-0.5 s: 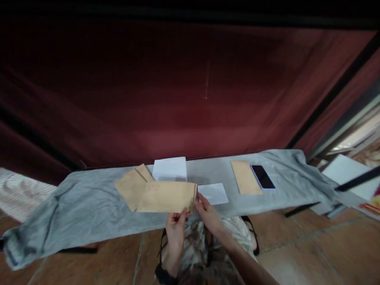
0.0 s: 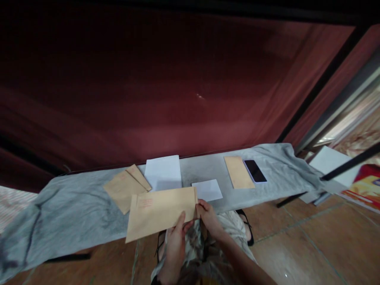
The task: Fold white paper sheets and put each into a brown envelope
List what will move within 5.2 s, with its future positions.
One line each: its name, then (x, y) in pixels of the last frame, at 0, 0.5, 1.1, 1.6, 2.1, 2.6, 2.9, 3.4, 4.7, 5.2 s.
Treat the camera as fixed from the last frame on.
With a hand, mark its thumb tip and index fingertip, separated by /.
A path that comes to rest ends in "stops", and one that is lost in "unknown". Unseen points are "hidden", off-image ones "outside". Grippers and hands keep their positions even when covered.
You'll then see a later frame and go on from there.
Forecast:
brown envelope: (162, 213) (180, 204) (186, 216) (196, 233) (191, 229) (158, 197) (155, 194) (152, 196) stops
left hand: (186, 215)/(184, 212) (191, 220)/(193, 221) (198, 227)/(196, 201) (209, 247)/(214, 220) (187, 241)/(191, 213) (153, 210)/(161, 184) (153, 209)/(157, 184) (208, 207)/(202, 193) (198, 198)/(195, 188) (214, 208)/(214, 195)
right hand: (195, 205)/(190, 206) (201, 203)/(199, 205) (211, 206)/(209, 205) (215, 234)/(210, 227) (216, 217)/(212, 219) (200, 195)/(198, 186) (200, 194)/(199, 185) (209, 193)/(208, 183) (216, 191)/(214, 188) (220, 194)/(219, 188)

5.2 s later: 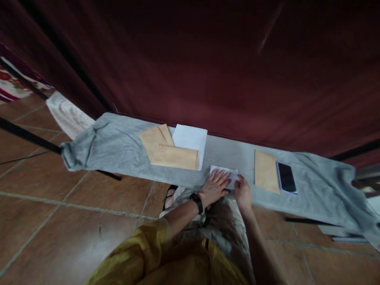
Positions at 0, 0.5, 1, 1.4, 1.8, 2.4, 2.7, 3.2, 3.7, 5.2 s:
left hand: (226, 191)/(230, 180) (227, 198)/(227, 186) (223, 199)/(228, 187) (219, 191)/(217, 176) (214, 184)/(214, 173) (217, 183)/(218, 171) (211, 184)/(217, 177) (216, 163)/(216, 163) (219, 181)/(220, 170) (182, 179)/(188, 155)
right hand: (237, 182)/(237, 176) (225, 181)/(223, 173) (228, 181)/(228, 172) (227, 180)/(228, 171) (233, 173)/(231, 167) (227, 182)/(230, 172) (226, 186)/(230, 174) (238, 174)/(235, 175) (233, 172)/(233, 165) (195, 166)/(193, 165)

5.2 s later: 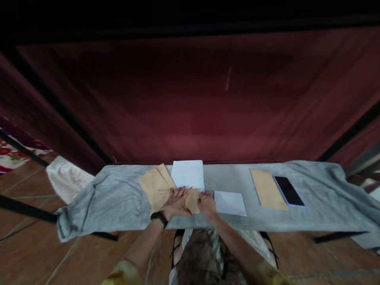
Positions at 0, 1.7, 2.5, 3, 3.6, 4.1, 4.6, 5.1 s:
brown envelope: (176, 201) (215, 228) (224, 260) (223, 262) (205, 228) (190, 209) stops
folded white paper sheet: (230, 203) (230, 203) (230, 203) (230, 203) (230, 203) (228, 202) (233, 196) (227, 205)
left hand: (189, 219)/(191, 190) (210, 244)/(222, 220) (212, 282)/(223, 242) outside/(226, 243) (198, 246)/(204, 209) (187, 220)/(190, 197) (186, 222)/(186, 196) (187, 225)/(188, 197)

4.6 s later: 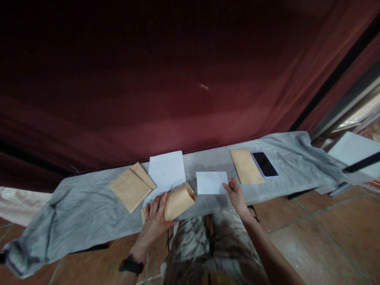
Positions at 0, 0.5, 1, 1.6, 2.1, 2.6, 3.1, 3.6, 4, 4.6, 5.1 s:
brown envelope: (170, 205) (171, 205) (173, 206) (174, 206) (174, 206) (187, 201) (189, 200) (189, 198) (199, 182) (208, 178) (207, 178)
folded white paper sheet: (212, 183) (207, 193) (210, 183) (210, 193) (211, 193) (208, 188) (210, 186) (212, 187) (222, 189) (223, 194) (212, 196)
left hand: (169, 218)/(165, 194) (171, 221)/(167, 193) (173, 220)/(168, 193) (174, 220)/(170, 194) (175, 221)/(171, 193) (185, 215)/(182, 188) (189, 212)/(183, 188) (189, 208)/(185, 187) (196, 207)/(189, 198) (215, 201)/(209, 195) (203, 200)/(201, 190)
right hand: (224, 183)/(225, 186) (220, 189)/(217, 189) (224, 181)/(220, 181) (223, 190)/(221, 193) (222, 190)/(223, 194) (208, 193)/(205, 198) (212, 194)/(212, 183) (213, 195)/(211, 194) (220, 191)/(220, 189) (221, 193)/(221, 191) (220, 194)/(220, 195)

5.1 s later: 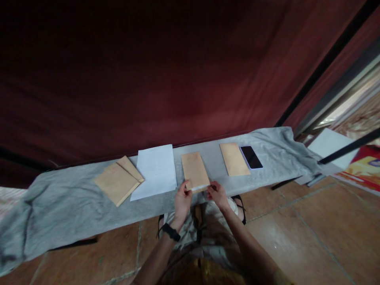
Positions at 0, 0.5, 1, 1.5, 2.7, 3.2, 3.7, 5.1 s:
left hand: (191, 192)/(190, 182) (188, 193)/(189, 186) (198, 173)/(198, 165) (200, 164)/(199, 155) (199, 199)/(202, 189) (196, 194)/(200, 189) (193, 192)/(198, 187) (189, 189)/(185, 176)
right hand: (208, 186)/(208, 187) (208, 191)/(203, 185) (208, 189)/(204, 184) (208, 190)/(202, 184) (199, 172)/(196, 166) (201, 178)/(199, 170) (202, 199)/(197, 189) (201, 199)/(196, 188)

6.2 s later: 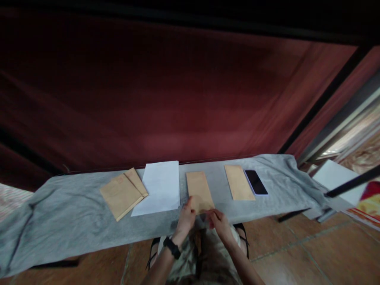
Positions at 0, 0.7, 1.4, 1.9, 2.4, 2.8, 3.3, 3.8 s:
right hand: (209, 210)/(205, 213) (207, 218)/(205, 203) (214, 216)/(208, 209) (201, 198)/(198, 190) (199, 196)/(198, 186) (206, 213)/(202, 200) (210, 225)/(205, 209) (210, 223)/(204, 211)

